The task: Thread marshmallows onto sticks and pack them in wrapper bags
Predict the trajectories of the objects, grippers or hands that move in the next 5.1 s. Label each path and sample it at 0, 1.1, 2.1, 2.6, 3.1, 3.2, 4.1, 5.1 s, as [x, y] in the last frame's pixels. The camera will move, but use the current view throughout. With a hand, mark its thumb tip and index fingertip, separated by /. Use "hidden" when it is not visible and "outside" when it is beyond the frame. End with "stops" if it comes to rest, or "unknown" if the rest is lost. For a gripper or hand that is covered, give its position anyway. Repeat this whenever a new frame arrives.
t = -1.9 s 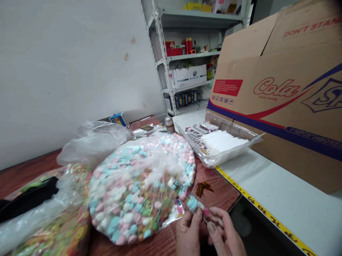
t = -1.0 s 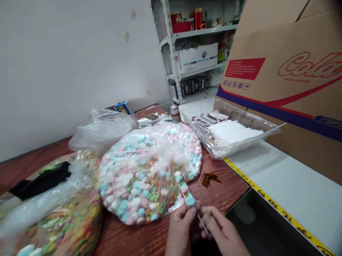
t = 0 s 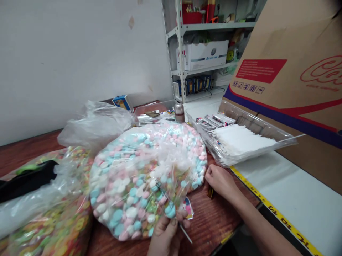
wrapped marshmallow skewer: [165, 200] [174, 207] [200, 198] [201, 201] [192, 194] [194, 195] outside outside
gold twist tie: hidden [197, 233] [189, 216] [191, 219] [190, 219] [191, 219] [193, 228] [198, 241]
left hand: [179, 216]/[180, 217] [187, 229]/[192, 229] [184, 224]/[188, 212] [186, 228]/[192, 216] [188, 215]/[190, 215] [189, 218]/[191, 213] [188, 236]/[198, 230] outside
right hand: [205, 170]/[207, 174] [201, 233]/[204, 248] [190, 222]/[198, 237] [193, 219]/[201, 235] [191, 217]/[195, 223] [193, 217]/[197, 228] [201, 229]/[196, 233] [206, 251]/[199, 251]

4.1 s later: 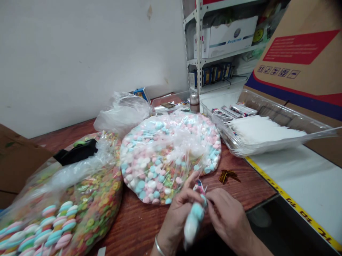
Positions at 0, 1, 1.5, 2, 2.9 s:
wrapped marshmallow skewer: [194, 219] [197, 227] hidden hidden hidden
clear printed wrapper bag: hidden [194, 196] [194, 196] [192, 195] [167, 217]
gold twist tie: [203, 198] [207, 207] hidden hidden hidden
left hand: [199, 204]/[207, 200] [187, 225]/[197, 224] unknown
right hand: [210, 200]/[205, 203] [214, 217]/[208, 214] outside/[165, 255] [199, 200]/[199, 204] [183, 211]/[189, 224]

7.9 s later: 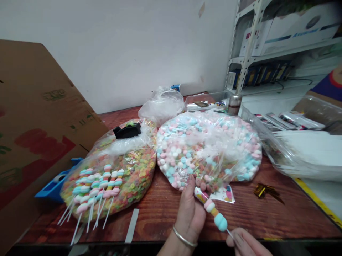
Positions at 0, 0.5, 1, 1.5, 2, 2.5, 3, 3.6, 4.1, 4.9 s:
marshmallow skewer: hidden [214, 202] [216, 198] [215, 198] [218, 198] [218, 199] [218, 199] [217, 201] [221, 199] [219, 199]
clear printed wrapper bag: [191, 183] [202, 183] [203, 181] [202, 181] [206, 180] [206, 180] [206, 182] [204, 181] [206, 179] [208, 176]
left hand: [195, 175]/[196, 178] [203, 177]/[208, 179] [203, 174]/[209, 175] [197, 172]/[207, 176] [207, 174]/[212, 175] [208, 175]/[209, 175] [210, 180]/[211, 176] [205, 174]/[213, 178] [209, 176]/[218, 182] [213, 175]/[218, 178]

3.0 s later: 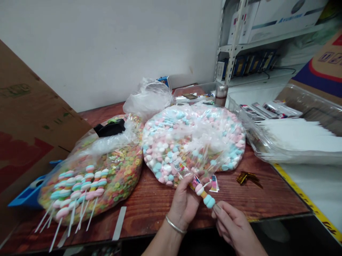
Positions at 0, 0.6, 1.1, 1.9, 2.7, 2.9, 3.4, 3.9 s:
marshmallow skewer: [201, 192] [200, 194] [204, 191] [202, 191] [204, 191] [202, 192] [204, 192] [199, 184]
left hand: [193, 174]/[195, 170] [188, 169]/[196, 172] [191, 171]/[200, 176] [195, 170]/[200, 172] [193, 166]/[195, 171] [190, 165]/[192, 170] [193, 167]/[195, 172] [186, 165]/[192, 162]
right hand: [215, 206]/[213, 219] [213, 219]/[208, 215] [217, 210]/[216, 221] [213, 215]/[209, 218] [217, 214]/[213, 209] [217, 217]/[212, 209] [217, 213]/[217, 221] [212, 201]/[213, 213]

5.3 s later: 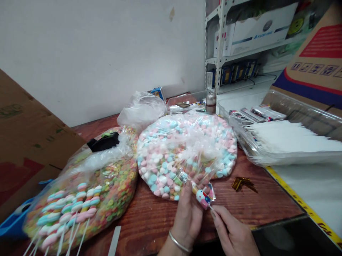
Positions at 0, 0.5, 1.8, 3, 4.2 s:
marshmallow skewer: [193, 188] [191, 180] [196, 187] [193, 178] [199, 180]
clear printed wrapper bag: [193, 188] [192, 182] [196, 187] [193, 178] [199, 180]
bunch of gold twist ties: [243, 183] [243, 183] [243, 183] [236, 180] [239, 184]
left hand: [191, 181]/[195, 175] [205, 190]/[209, 189] [211, 205]/[215, 197] [203, 192]/[202, 191] [204, 193]/[204, 192]
right hand: [213, 216]/[207, 214] [212, 209]/[205, 210] [214, 205]/[215, 215] [249, 186]/[246, 189] [255, 178]/[249, 172]

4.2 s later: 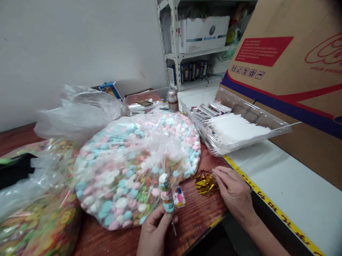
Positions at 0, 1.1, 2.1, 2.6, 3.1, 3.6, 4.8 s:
marshmallow skewer: [166, 194] [161, 189] [184, 195] [183, 196] [180, 190] [178, 189] [168, 191]
clear printed wrapper bag: [166, 194] [161, 189] [184, 195] [183, 196] [180, 190] [178, 189] [168, 191]
gold twist tie: hidden [212, 196] [174, 207] [175, 209] [171, 211] [172, 211] [169, 217]
left hand: [172, 211]/[173, 207] [164, 208]/[168, 210] [168, 215]/[174, 210] [171, 221]/[175, 209] [167, 217]/[170, 202] [169, 208]/[170, 204] [170, 219]/[170, 197]
right hand: [217, 175]/[212, 170] [216, 197]/[212, 197] [183, 214]/[181, 217] [179, 216]/[177, 214] [176, 225]/[172, 221] [176, 214]/[174, 218] [174, 215]/[172, 224]

